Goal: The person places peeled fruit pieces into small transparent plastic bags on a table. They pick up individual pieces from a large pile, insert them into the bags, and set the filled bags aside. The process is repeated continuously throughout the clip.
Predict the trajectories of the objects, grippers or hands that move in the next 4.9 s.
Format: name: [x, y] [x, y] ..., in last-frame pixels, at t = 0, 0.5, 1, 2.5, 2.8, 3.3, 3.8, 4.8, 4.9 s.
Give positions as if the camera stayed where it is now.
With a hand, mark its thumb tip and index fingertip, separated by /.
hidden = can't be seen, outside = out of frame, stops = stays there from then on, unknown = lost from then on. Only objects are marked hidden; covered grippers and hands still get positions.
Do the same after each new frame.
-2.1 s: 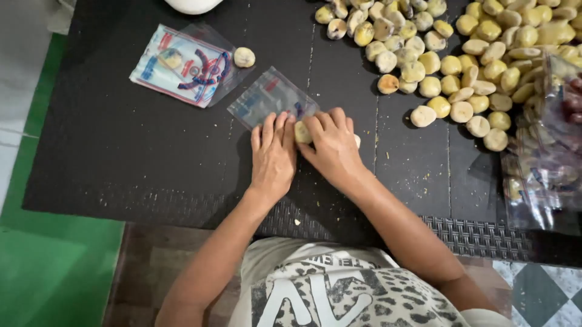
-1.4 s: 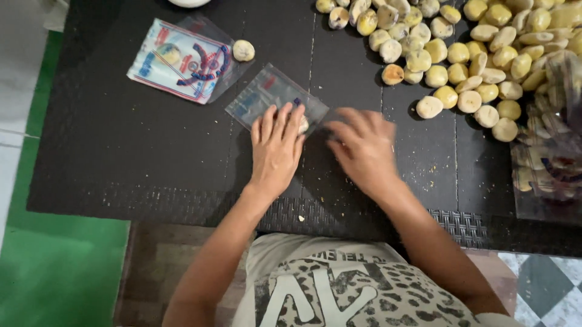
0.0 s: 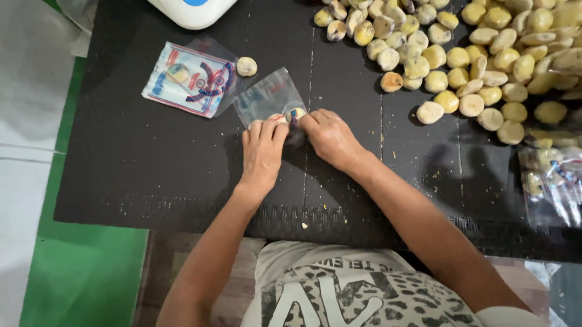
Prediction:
clear printed plastic bag: [271, 105] [275, 112] [274, 108] [291, 120] [292, 119] [298, 118] [303, 118] [283, 120] [283, 123]
round piece with orange underside: [391, 82] [391, 82] [391, 82] [391, 82] [386, 98] [396, 91] [394, 99] [278, 49] [253, 25]
pale round piece: hidden [247, 103] [246, 105] [266, 126] [266, 125] [270, 124] [276, 121] [257, 125] [258, 125]
pale yellow round piece: [276, 121] [267, 96] [264, 95] [282, 114] [282, 114] [287, 112] [292, 110] [272, 114] [273, 114]
cream round piece: [296, 115] [286, 87] [279, 84] [296, 101] [295, 100] [301, 98] [306, 96] [284, 100] [285, 100]
left hand: [280, 134]/[285, 127] [263, 137]/[266, 111] [279, 136]/[281, 111] [313, 140]/[311, 119] [313, 141]/[313, 122] [317, 141]/[318, 123] [321, 140]/[322, 122] [318, 145]/[313, 123] [314, 147]/[312, 128]
right hand: [302, 128]/[307, 128] [309, 125]/[295, 98] [354, 90]/[358, 71] [324, 143]/[334, 137] [384, 107]/[395, 87] [399, 96]/[394, 81] [394, 98]/[388, 89] [272, 58]/[274, 41] [246, 34]/[250, 19]

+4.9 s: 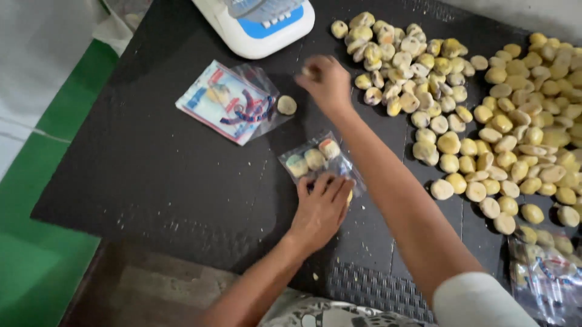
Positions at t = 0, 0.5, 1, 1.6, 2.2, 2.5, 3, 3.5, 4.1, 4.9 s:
clear printed plastic bag: [322, 169] [317, 158] [322, 167] [344, 179] [337, 175] [335, 173] [340, 170] [350, 169] [353, 168] [337, 168]
round piece with orange underside: [307, 72] [278, 63] stops
pale round piece: [296, 165] [295, 162] [297, 163] [307, 167] [299, 170] [301, 171] [301, 163] [314, 145] [321, 141] [319, 142]
pale yellow round piece: [315, 159] [312, 155] [315, 157] [325, 163] [317, 163] [318, 164] [319, 157] [331, 146] [338, 145] [337, 147]
cream round piece: [329, 149] [326, 144] [330, 148] [342, 156] [332, 153] [334, 153] [336, 150] [350, 150] [356, 151] [356, 155]
yellow round piece: [349, 195] hidden hidden hidden hidden hidden hidden hidden [331, 164] [330, 164]
pale speckled round piece: hidden hidden [383, 147] [358, 204] [355, 191] [347, 178] [342, 177] [348, 167] [350, 168] [348, 172]
left hand: [347, 199]/[351, 181] [347, 197]/[347, 180] [344, 197]/[348, 185] [353, 194]/[358, 185] [353, 198]/[357, 185] [355, 198]/[357, 183] [348, 181]/[351, 170] [341, 171]/[345, 158] [311, 178]/[315, 161] [312, 172]/[312, 174]
right hand: [299, 77]/[306, 66] [329, 84]/[323, 76] [371, 161]/[370, 141] [366, 203]/[372, 200] [356, 197]/[363, 175] [351, 185]/[359, 165] [346, 184]/[348, 182] [348, 198]/[348, 197] [347, 195]/[346, 193] [344, 199]/[334, 177]

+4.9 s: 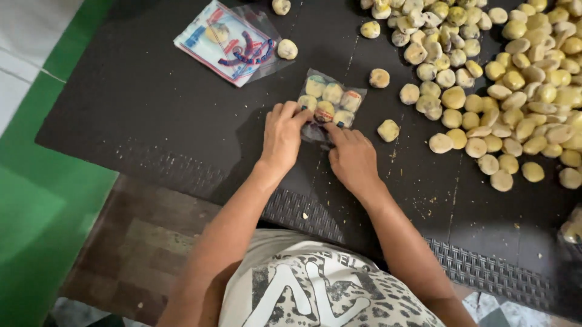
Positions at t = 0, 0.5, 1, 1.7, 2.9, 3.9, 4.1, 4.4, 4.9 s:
clear printed plastic bag: [328, 106] [355, 136] [485, 227] [519, 243] stops
clear printed plastic bag: [252, 44] [252, 44] [246, 43] [249, 41] [357, 161] [277, 125] [284, 117] [313, 111] [316, 103]
pale speckled round piece: [286, 49] [286, 49] [286, 49] [286, 49] [286, 49] [332, 87] [358, 115] [354, 140] [371, 134]
pale round piece: [315, 86] [326, 131] hidden hidden hidden hidden hidden hidden hidden
pale yellow round piece: [333, 93] [345, 128] hidden hidden hidden hidden hidden hidden hidden
cream round piece: [351, 101] [365, 125] hidden hidden hidden hidden hidden hidden hidden
yellow round piece: [325, 111] [345, 143] hidden hidden hidden hidden hidden hidden hidden
pale speckled round piece: [343, 119] [369, 142] hidden hidden hidden hidden hidden hidden hidden
left hand: [305, 117]/[306, 120] [325, 165]/[328, 159] [275, 83]/[274, 69] [255, 64]/[249, 62] [346, 144]/[337, 137] [294, 159]/[302, 143] [305, 147]/[309, 132] [339, 135]/[338, 120] [337, 139]/[343, 116]
right hand: [338, 149]/[329, 125] [339, 157]/[338, 153] [505, 270]/[485, 238] [392, 222]/[393, 202] [371, 141]/[381, 124] [335, 90]/[335, 84] [371, 112]/[358, 114] [365, 137]/[355, 129] [373, 139]/[365, 124]

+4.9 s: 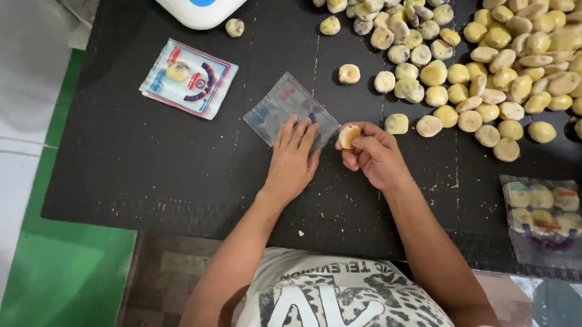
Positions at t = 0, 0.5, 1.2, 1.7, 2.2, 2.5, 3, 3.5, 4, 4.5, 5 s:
clear printed plastic bag: [290, 116] [281, 94] [267, 93] [275, 92] [272, 99] [277, 95] [274, 93] [292, 99] [293, 108] [293, 101] [292, 101]
round piece with orange underside: [235, 27] [235, 27] [233, 26] [258, 3] [227, 43] stops
pale speckled round piece: [349, 137] [287, 52] [231, 51] [231, 51] [231, 51] [245, 47] [244, 30] stops
left hand: [318, 148]/[318, 124] [307, 120]/[310, 103] [301, 118]/[301, 101] [303, 117]/[304, 94] [313, 127]/[312, 98] [317, 123]/[316, 102] [313, 128]/[314, 102] [315, 127]/[320, 104] [315, 129]/[320, 112] [314, 125]/[320, 110] [313, 124]/[318, 107]
right hand: [353, 141]/[343, 126] [294, 61]/[291, 44] [231, 23]/[234, 23] [261, 4]/[256, 4] [237, 48]/[228, 16] [249, 56]/[247, 42] [280, 77]/[279, 69] [398, 209]/[399, 194] [401, 214]/[402, 200] [399, 98]/[429, 66] [362, 118]/[368, 92]

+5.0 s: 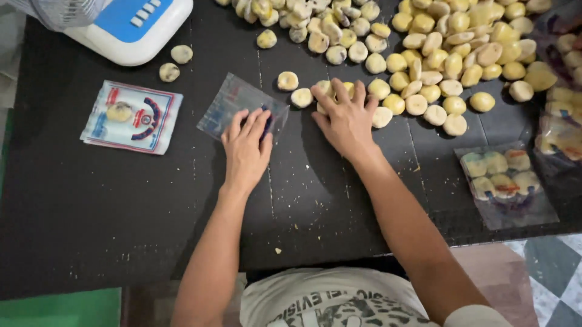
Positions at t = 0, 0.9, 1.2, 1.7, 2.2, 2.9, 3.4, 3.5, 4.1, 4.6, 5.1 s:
clear printed plastic bag: [242, 113] [241, 112] [248, 114] [252, 118] [253, 125] [254, 131] [252, 133] [248, 132] [243, 133] [244, 136] [250, 138]
yellow round piece: [346, 90] [292, 114] [282, 129] hidden hidden hidden hidden hidden hidden hidden hidden
pale speckled round piece: hidden [349, 115] [349, 115] [349, 115] [349, 115] [315, 140] [299, 164] [294, 155] [287, 149] [288, 141] [285, 141]
left hand: [268, 132]/[269, 114] [264, 127]/[260, 109] [273, 132]/[270, 110] [271, 142]/[274, 123] [281, 146]/[281, 126] [285, 147]/[282, 131] [280, 149]/[278, 133] [279, 148]/[277, 133] [274, 152]/[278, 130] [277, 149]/[283, 129] [280, 149]/[272, 126]
right hand: [316, 116]/[315, 90] [299, 111]/[300, 103] [284, 120]/[291, 118] [328, 123]/[328, 105] [289, 163]/[284, 143] [312, 153]/[320, 145] [295, 166]/[302, 150] [288, 150]/[297, 136] [284, 167]/[282, 135] [291, 149]/[298, 122] [290, 151]/[290, 131]

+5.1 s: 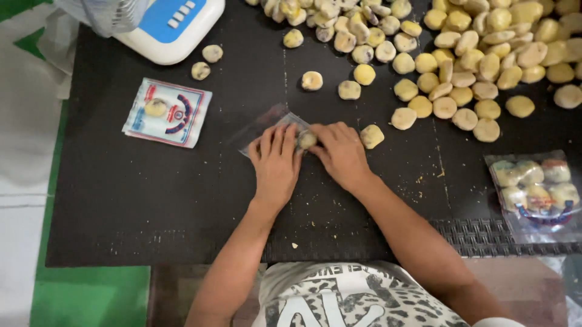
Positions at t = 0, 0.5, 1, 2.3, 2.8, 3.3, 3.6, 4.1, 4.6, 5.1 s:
clear printed plastic bag: [273, 134] [266, 130] [263, 143] [273, 151] [273, 151] [273, 151] [273, 151] [273, 151] [276, 153] [284, 147]
pale speckled round piece: [306, 139] [307, 138] [299, 139] [301, 146] [301, 146] [301, 146] [301, 146] [301, 146] [303, 156] [313, 150]
left hand: [301, 147]/[294, 125] [296, 147]/[299, 129] [307, 150]/[296, 126] [312, 57]/[310, 12] outside outside outside [308, 118]/[297, 81] [302, 168]/[294, 146] [282, 168]/[271, 150]
right hand: [310, 149]/[311, 129] [308, 145]/[309, 126] [307, 145]/[308, 133] [315, 139]/[315, 140] [318, 146]/[316, 149] [317, 140]/[312, 141] [316, 143]/[312, 142] [316, 148]/[314, 142] [321, 175]/[322, 169] [310, 164]/[312, 144]

